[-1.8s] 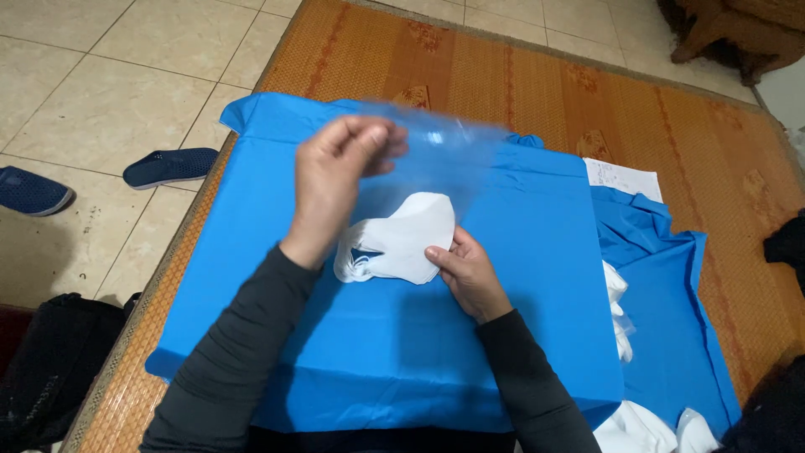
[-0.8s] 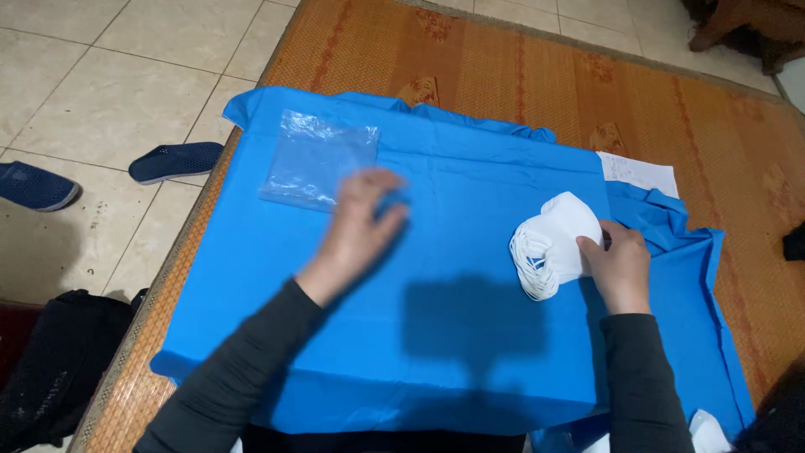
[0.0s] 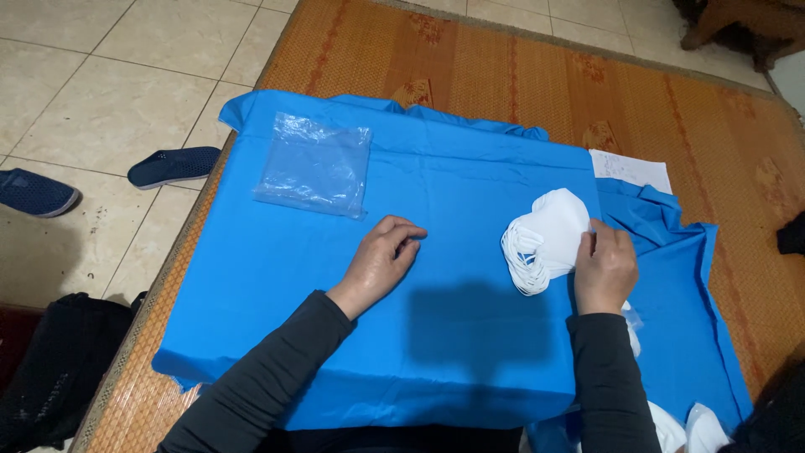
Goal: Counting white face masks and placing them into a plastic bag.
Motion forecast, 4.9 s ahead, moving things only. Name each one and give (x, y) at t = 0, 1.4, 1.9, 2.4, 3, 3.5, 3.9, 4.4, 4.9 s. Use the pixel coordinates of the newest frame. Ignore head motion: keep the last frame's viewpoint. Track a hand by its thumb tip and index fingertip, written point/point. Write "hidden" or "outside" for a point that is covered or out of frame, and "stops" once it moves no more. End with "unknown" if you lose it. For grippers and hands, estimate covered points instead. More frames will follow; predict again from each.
white face mask: (553, 232) (441, 230) (440, 231) (444, 236) (444, 236) (444, 236) (444, 236) hidden hidden
white face mask: hidden hidden hidden hidden (554, 233) (553, 231) (505, 227) (447, 228) (443, 232)
left hand: (415, 248)/(427, 236) (397, 225)/(402, 215) (389, 223)/(392, 218) (391, 225)/(392, 217) (397, 223)/(391, 223) (398, 220)/(392, 220) (425, 239)/(424, 200) (399, 229)/(406, 209) (390, 230)/(396, 218)
right hand: (591, 235)/(595, 224) (477, 234)/(468, 224) (472, 237)/(468, 223) (502, 235)/(494, 213) (566, 247)/(595, 230) (575, 246)/(591, 235) (546, 236)/(553, 229) (480, 239)/(479, 216) (476, 244)/(463, 227)

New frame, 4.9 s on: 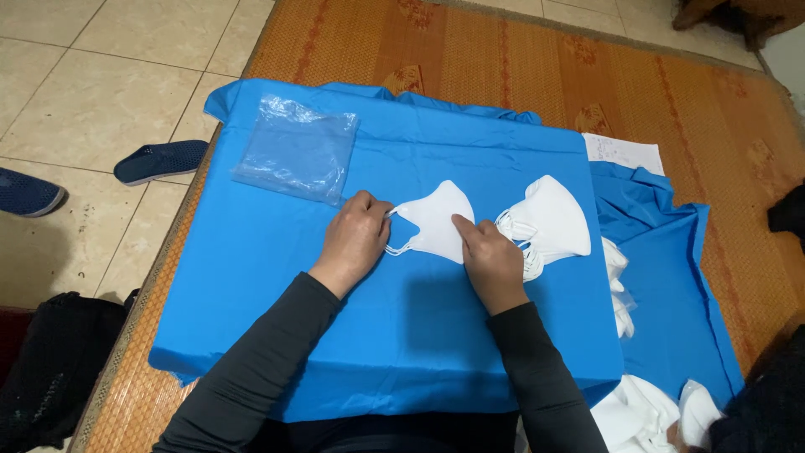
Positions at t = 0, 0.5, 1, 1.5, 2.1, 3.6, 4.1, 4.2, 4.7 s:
white face mask: hidden hidden (548, 219) (548, 218) (465, 206) (439, 221) stops
left hand: (383, 221)/(389, 208) (394, 208)/(385, 200) (390, 199)/(390, 204) (391, 199)/(389, 205) (418, 246)/(412, 182) (387, 215)/(384, 201) stops
right hand: (470, 234)/(456, 217) (538, 221)/(539, 199) (561, 236)/(586, 216) (563, 235)/(587, 218) (509, 230)/(506, 214) (540, 221)/(546, 203) (557, 233)/(586, 216) (557, 232)/(589, 215) (561, 232)/(584, 223)

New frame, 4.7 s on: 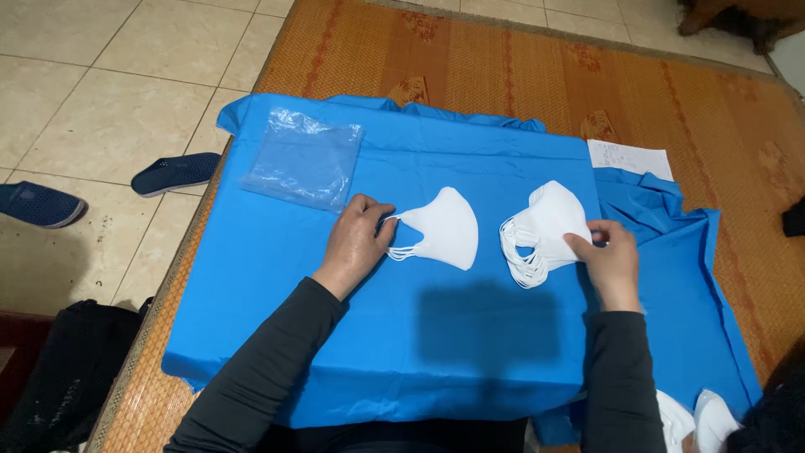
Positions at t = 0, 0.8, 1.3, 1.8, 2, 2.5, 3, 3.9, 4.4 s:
white face mask: (553, 224) (456, 216) (440, 227) (441, 227) (442, 226) (446, 235) (446, 235) (446, 235) hidden
white face mask: hidden hidden hidden hidden hidden (550, 223) (553, 223) (479, 217) (458, 211)
left hand: (391, 221)/(391, 211) (414, 235)/(410, 189) (393, 225)/(398, 203) (391, 227)/(396, 211) (394, 226)/(394, 209) (397, 218)/(393, 207) (399, 219)/(395, 209) (422, 238)/(420, 186) (390, 205)/(397, 188)
right hand: (565, 237)/(588, 228) (494, 234)/(501, 215) (471, 241)/(469, 222) (472, 241)/(467, 230) (473, 241)/(470, 230) (557, 241)/(587, 217) (564, 239)/(590, 224) (519, 229)/(514, 220) (493, 232)/(503, 204)

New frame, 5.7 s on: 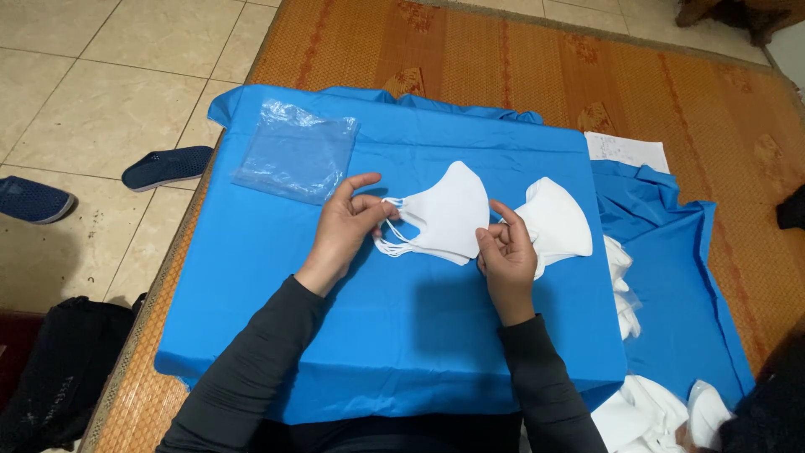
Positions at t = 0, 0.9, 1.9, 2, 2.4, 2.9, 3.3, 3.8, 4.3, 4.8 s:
left hand: (390, 208)/(378, 176) (384, 221)/(385, 206) (385, 213)/(386, 203) (379, 206)/(384, 198) (373, 207)/(384, 199) (363, 205)/(380, 195) (360, 202)/(384, 194) (370, 206)/(390, 196) (381, 210)/(398, 199) (389, 216)/(400, 202)
right hand: (482, 231)/(494, 204) (474, 236)/(474, 213) (485, 236)/(484, 216) (516, 229)/(519, 210) (563, 236)/(598, 219) (564, 237)/(593, 219) (563, 239)/(590, 227) (562, 239)/(577, 230) (590, 227)/(598, 205) (599, 229)/(603, 228)

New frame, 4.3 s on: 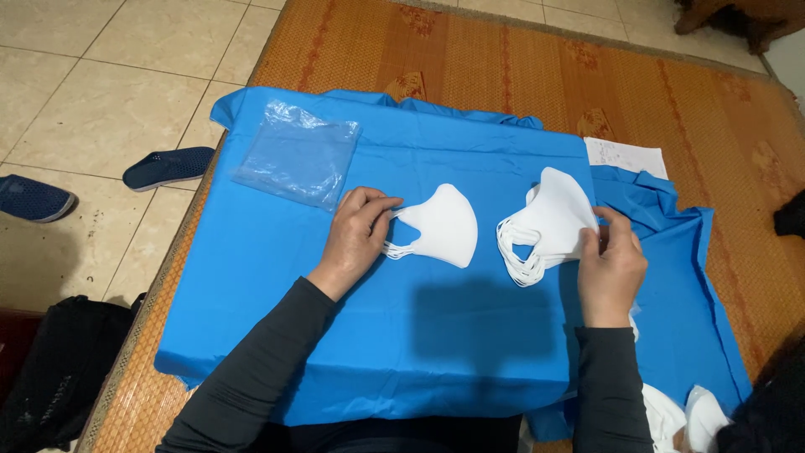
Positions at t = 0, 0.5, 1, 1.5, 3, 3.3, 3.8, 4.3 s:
white face mask: (556, 215) (559, 216) (550, 225) (550, 223) (455, 210) (442, 222) (439, 224) (439, 230)
left hand: (386, 212)/(402, 201) (393, 218)/(404, 204) (394, 215)/(406, 206) (394, 216)/(406, 207) (393, 209)/(400, 192) (396, 219)/(401, 202) (384, 224)/(393, 208) (395, 228)/(391, 207)
right hand: (592, 231)/(600, 209) (601, 233)/(604, 232) (579, 244)/(588, 236) (563, 248)/(574, 244) (481, 232)/(488, 209) (468, 236)/(471, 216) (471, 238)/(467, 223) (560, 240)/(575, 222)

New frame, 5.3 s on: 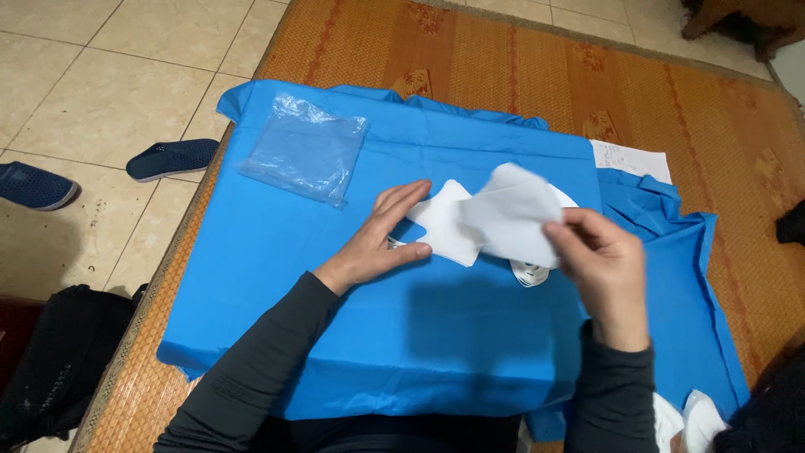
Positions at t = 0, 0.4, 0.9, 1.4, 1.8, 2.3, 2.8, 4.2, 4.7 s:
white face mask: (513, 216) (456, 214) (442, 220) (442, 221) (447, 223) (447, 223) (447, 223) hidden hidden
white face mask: hidden hidden hidden hidden hidden (553, 224) (553, 224) (459, 213) (445, 222)
left hand: (432, 250)/(431, 185) (406, 216)/(409, 186) (393, 214)/(399, 196) (390, 220)/(402, 202) (405, 221)/(400, 200) (406, 219)/(400, 201) (407, 221)/(401, 202) (400, 210)/(401, 181) (394, 219)/(400, 199)
right hand: (552, 226)/(549, 217) (491, 230)/(504, 198) (472, 233)/(465, 214) (472, 232)/(464, 220) (492, 230)/(494, 206) (560, 242)/(591, 229) (560, 242)/(574, 240) (492, 237)/(499, 206) (476, 238)/(478, 213)

